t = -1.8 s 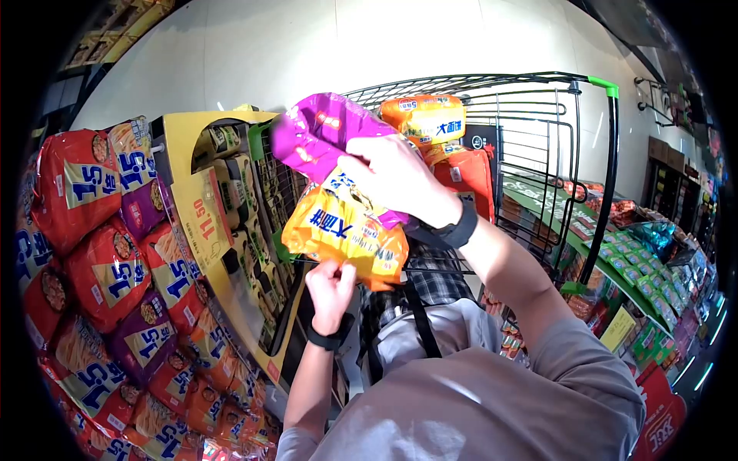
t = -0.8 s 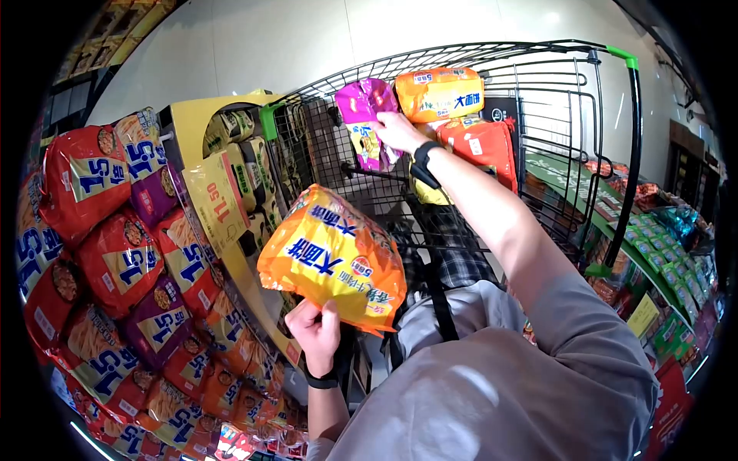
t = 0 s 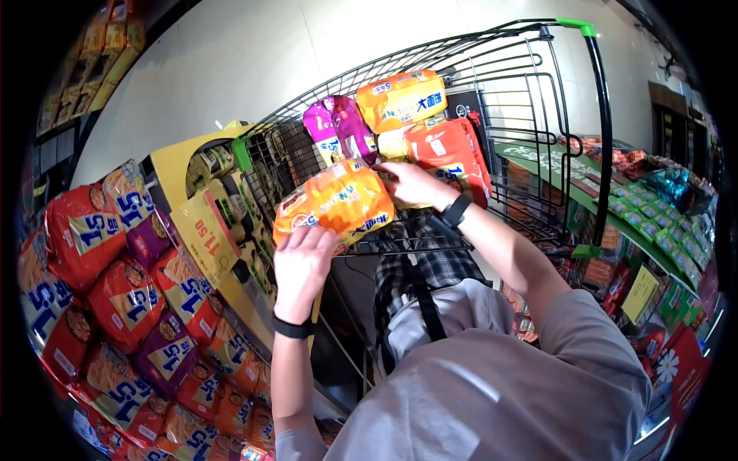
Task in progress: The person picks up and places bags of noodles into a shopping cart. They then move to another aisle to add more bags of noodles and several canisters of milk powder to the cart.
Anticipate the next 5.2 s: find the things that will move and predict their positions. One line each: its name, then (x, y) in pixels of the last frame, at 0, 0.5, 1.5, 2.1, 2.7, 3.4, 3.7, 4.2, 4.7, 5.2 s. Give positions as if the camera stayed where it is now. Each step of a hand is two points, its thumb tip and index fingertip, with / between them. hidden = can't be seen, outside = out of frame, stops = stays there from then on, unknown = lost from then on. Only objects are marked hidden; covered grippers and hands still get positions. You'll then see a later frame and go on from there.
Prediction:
black wire shopping cart with green corners: (409, 150) (409, 150) (409, 150) (409, 150) (409, 150) (413, 153) (411, 149) (420, 105) (396, 32) outside
orange and yellow noodle multipack: (334, 205) (354, 202) (351, 207) stops
red noodle multipack: (447, 159) (447, 159) (425, 184) (301, 156) (309, 150) (297, 121) stops
left hand: (333, 238)/(330, 235) (353, 213)/(347, 216) (327, 277)/(321, 266) (304, 253)/(274, 231) (314, 249)/(299, 234) (358, 278)/(335, 252) (367, 278)/(350, 248) (349, 251)/(340, 212) (324, 178)/(311, 143) (289, 108)/(284, 85)
right hand: (380, 182)/(373, 162) (403, 203)/(403, 186) (415, 198)/(428, 202) (273, 180)/(287, 175) (293, 181)/(298, 166) (482, 245)/(497, 226) (478, 250)/(496, 221) (483, 226)/(499, 186) (471, 149)/(480, 100) (450, 88)/(457, 44)

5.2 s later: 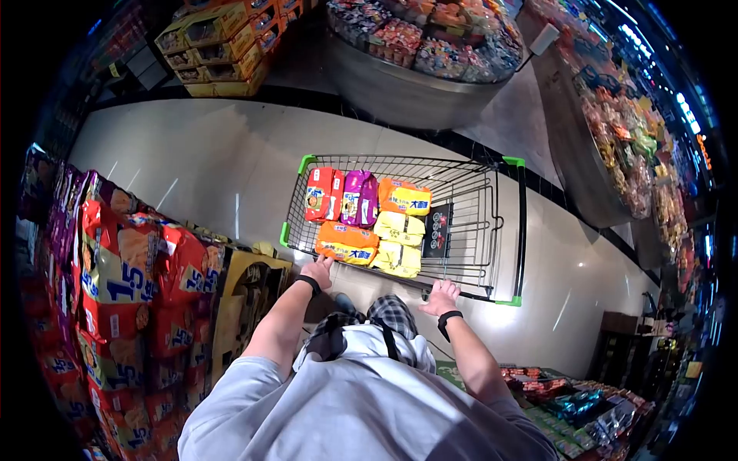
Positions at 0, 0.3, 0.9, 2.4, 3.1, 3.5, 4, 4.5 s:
black wire shopping cart with green corners: (401, 222) (398, 198) (365, 143) (227, 98) (194, 107) (120, 76) stops
purple noodle multipack: hidden hidden hidden (98, 232) (98, 232) (98, 232) (95, 236) (97, 193)
left hand: (326, 274)/(329, 255) (332, 263)/(331, 237) (319, 226)/(310, 204) (237, 121)/(231, 128) (151, 155)/(144, 161) (129, 176)/(122, 184) (132, 186)/(119, 207) (133, 146)/(124, 145)
right hand: (419, 307)/(437, 279) (422, 276)/(441, 245) (404, 214)/(413, 181) (261, 101)/(254, 96) (214, 120)/(206, 117) (99, 158)/(92, 158) (79, 196)/(83, 196) (81, 121)/(75, 120)

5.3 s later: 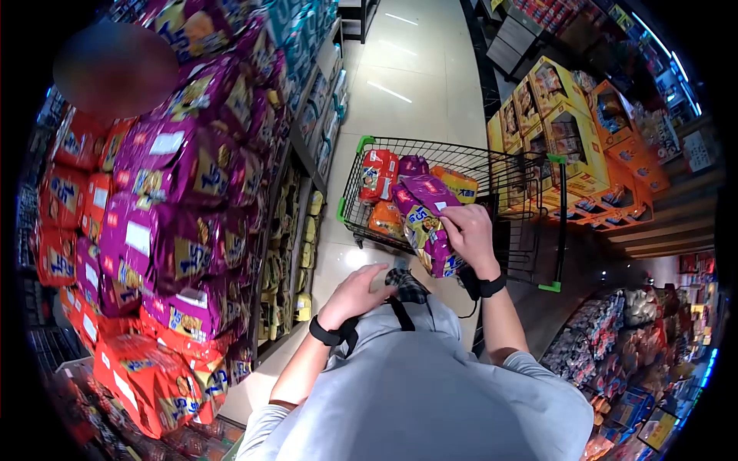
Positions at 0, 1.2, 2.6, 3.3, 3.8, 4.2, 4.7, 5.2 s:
purple noodle multipack: (430, 221) (420, 180) (467, 226) hidden hidden hidden (472, 230) (472, 230)
purple noodle multipack: (173, 161) (173, 161) (173, 161) (147, 246) (144, 244) (172, 260) (387, 229) (467, 176)
left hand: (392, 289)/(386, 264) (415, 217)/(406, 214) (382, 221)/(375, 217) (232, 304)/(217, 296) (214, 304)/(189, 302) (269, 309)/(218, 309) (409, 279)/(396, 263) (472, 203)/(458, 182)
right hand: (445, 215)/(446, 211) (424, 184)/(429, 189) (447, 231)/(453, 229) (152, 271)/(143, 255) (137, 261)/(141, 247) (203, 287)/(192, 277) (411, 212)/(413, 211) (495, 176)/(491, 180)

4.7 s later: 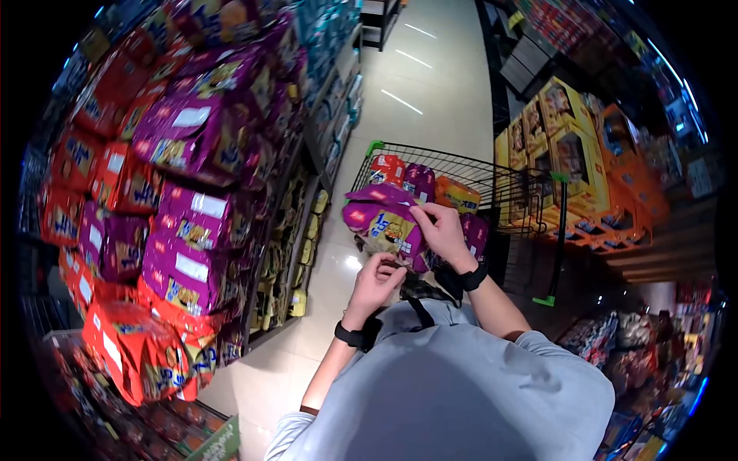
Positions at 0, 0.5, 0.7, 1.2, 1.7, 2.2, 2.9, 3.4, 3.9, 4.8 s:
black wire shopping cart with green corners: (464, 213) (464, 213) (464, 213) (464, 213) (464, 213) (463, 216) (453, 210) (463, 172) (469, 129) (466, 80)
purple noodle multipack: (389, 225) (464, 188) (482, 176) (476, 193) (463, 204) (448, 8) stops
left hand: (406, 273)/(395, 258) (473, 210)/(461, 189) (496, 202)/(488, 167) (475, 197)/(486, 167) (464, 201)/(466, 171) (409, 250)/(400, 236) (401, 264)/(399, 233) (412, 229)/(407, 201) (420, 182)/(419, 158) (437, 109)/(434, 100)
right hand: (413, 208)/(415, 208) (497, 186)/(492, 190) (508, 177)/(501, 179) (494, 178)/(488, 181) (474, 192)/(470, 195) (487, 259)/(488, 263) (471, 292)/(483, 269) (489, 243)/(494, 223) (496, 191)/(502, 172) (497, 125)/(502, 113)

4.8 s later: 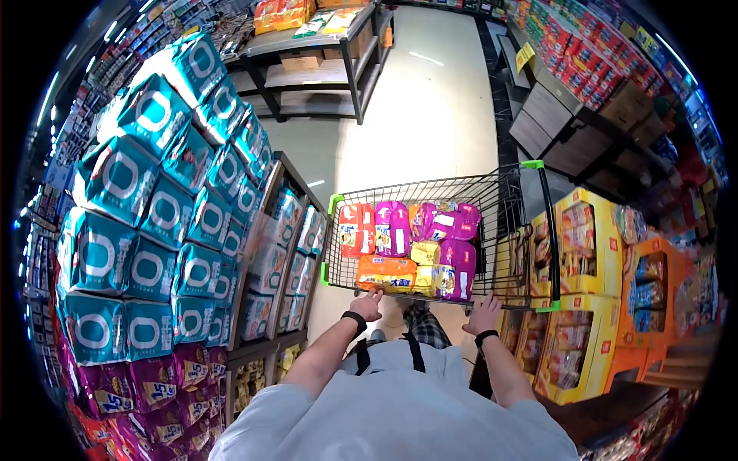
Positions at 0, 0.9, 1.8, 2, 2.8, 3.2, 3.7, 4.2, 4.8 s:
black wire shopping cart with green corners: (432, 242) (434, 158) (424, 106) (423, 101) (401, 81) (418, 80) stops
teal and white noodle multipack: (190, 71) (190, 71) (190, 71) (190, 71) (190, 71) (190, 71) (172, 73) (220, 33) (344, 56)
left hand: (378, 313)/(379, 289) (400, 214)/(391, 190) (408, 135)/(393, 127) (411, 118)/(397, 118) (296, 87)/(281, 90) (225, 70)/(192, 81) (208, 63)/(172, 68) (261, 37)/(214, 45) (350, 58)/(317, 59)
right hand: (465, 324)/(479, 296) (474, 210)/(479, 190) (463, 132)/(463, 117) (456, 112)/(457, 108) (372, 83)/(370, 78) (227, 59)/(219, 60) (167, 57)/(155, 81) (222, 12)/(215, 25) (358, 41)/(357, 50)

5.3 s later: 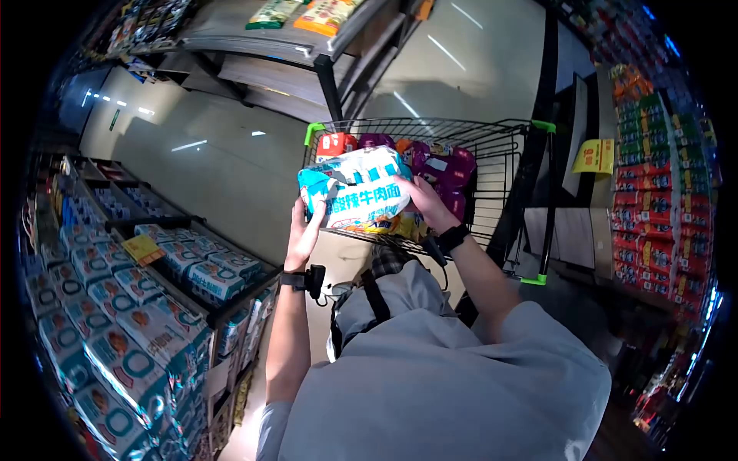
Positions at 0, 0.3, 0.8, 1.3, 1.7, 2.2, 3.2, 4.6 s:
teal and white noodle multipack: (355, 190) (385, 200) (390, 194) (407, 208) (406, 209) (406, 200) hidden (383, 233)
teal and white noodle multipack: (133, 352) (133, 352) (133, 352) (133, 352) (133, 352) (133, 352) (133, 352) (273, 211)
left hand: (322, 200)/(312, 189) (360, 197)/(349, 198) (373, 209)/(356, 210) (402, 240)/(396, 242) (404, 239)/(389, 232) (342, 251)/(335, 245) (171, 405)/(166, 426) (273, 293)/(238, 268)
right hand: (395, 176)/(390, 180) (412, 196)/(410, 195) (417, 174)/(417, 170) (421, 182)/(420, 178) (421, 185)/(423, 173) (394, 230)/(397, 198) (101, 360)/(91, 332) (290, 186)/(293, 175)

